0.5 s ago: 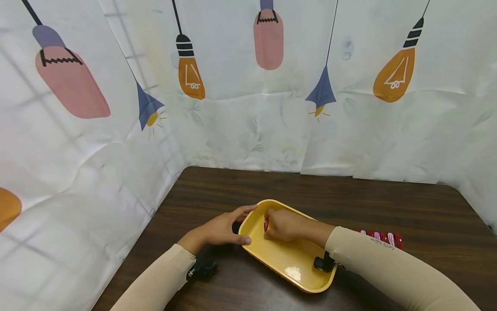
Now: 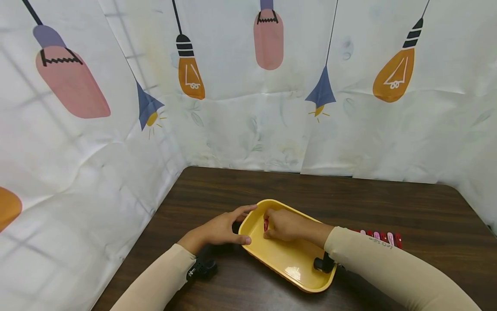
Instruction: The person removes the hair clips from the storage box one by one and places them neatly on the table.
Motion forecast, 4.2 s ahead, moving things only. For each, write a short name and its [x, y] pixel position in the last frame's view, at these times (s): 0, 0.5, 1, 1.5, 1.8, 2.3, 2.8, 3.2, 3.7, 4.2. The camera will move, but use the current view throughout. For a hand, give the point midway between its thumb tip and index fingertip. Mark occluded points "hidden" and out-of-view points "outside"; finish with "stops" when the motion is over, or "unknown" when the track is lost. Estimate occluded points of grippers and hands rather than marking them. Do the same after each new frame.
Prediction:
red hair clip: [266, 225] [266, 227] [267, 220] [274, 212] [286, 208] [309, 208] [329, 211] [347, 213] [368, 217] [385, 221]
right hand: [257, 230] [259, 233] [259, 225] [265, 218] [277, 213] [302, 213] [322, 215] [341, 216] [362, 219] [381, 224]

